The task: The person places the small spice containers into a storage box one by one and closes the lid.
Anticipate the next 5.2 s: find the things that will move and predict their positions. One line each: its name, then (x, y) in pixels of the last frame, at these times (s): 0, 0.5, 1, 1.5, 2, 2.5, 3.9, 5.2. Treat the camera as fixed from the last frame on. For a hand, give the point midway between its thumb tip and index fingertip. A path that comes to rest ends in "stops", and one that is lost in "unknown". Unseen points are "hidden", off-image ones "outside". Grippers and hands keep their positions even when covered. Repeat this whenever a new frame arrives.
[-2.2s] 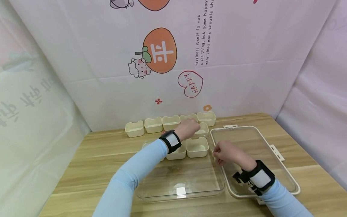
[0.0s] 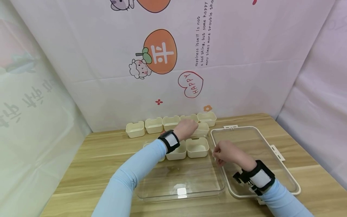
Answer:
small cream spice container: (200, 130) (200, 127) (198, 125) (197, 127) (193, 128) (188, 132) (174, 147) (164, 161)
left hand: (195, 129) (194, 128) (191, 129) (190, 131) (185, 134) (181, 138) (167, 155) (155, 167)

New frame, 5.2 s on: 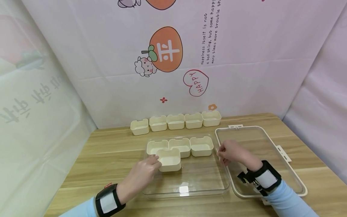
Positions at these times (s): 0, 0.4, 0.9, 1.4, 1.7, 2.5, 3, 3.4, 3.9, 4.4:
small cream spice container: (168, 160) (165, 163) (162, 163) (160, 164) (159, 164) stops
left hand: (160, 165) (157, 168) (154, 169) (151, 170) (151, 170) (150, 170) (150, 171) (150, 169) (148, 155) (139, 143)

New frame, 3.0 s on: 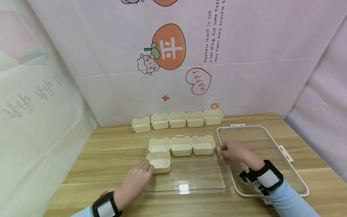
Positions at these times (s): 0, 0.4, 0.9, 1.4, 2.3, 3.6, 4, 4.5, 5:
left hand: (152, 169) (152, 167) (150, 153) (141, 141) (139, 127) stops

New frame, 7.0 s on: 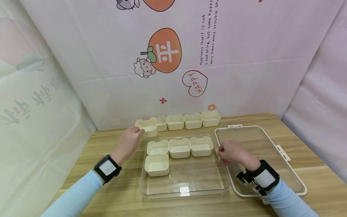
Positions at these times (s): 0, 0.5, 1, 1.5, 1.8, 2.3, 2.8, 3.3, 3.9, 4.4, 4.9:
small cream spice container: (146, 128) (151, 130) (156, 133) (161, 136) (164, 139) (169, 142) (176, 147) (180, 151) (184, 158) stops
left hand: (144, 133) (149, 135) (153, 138) (158, 142) (160, 144) (166, 147) (171, 152) (175, 157) (177, 164) (177, 165) (176, 167)

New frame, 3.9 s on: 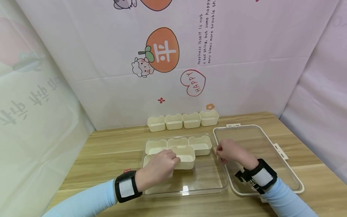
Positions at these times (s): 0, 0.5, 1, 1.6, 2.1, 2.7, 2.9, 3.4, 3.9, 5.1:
left hand: (175, 164) (176, 165) (174, 167) (174, 168) (174, 168) (177, 169) (177, 169) (175, 166) (171, 142) (154, 121)

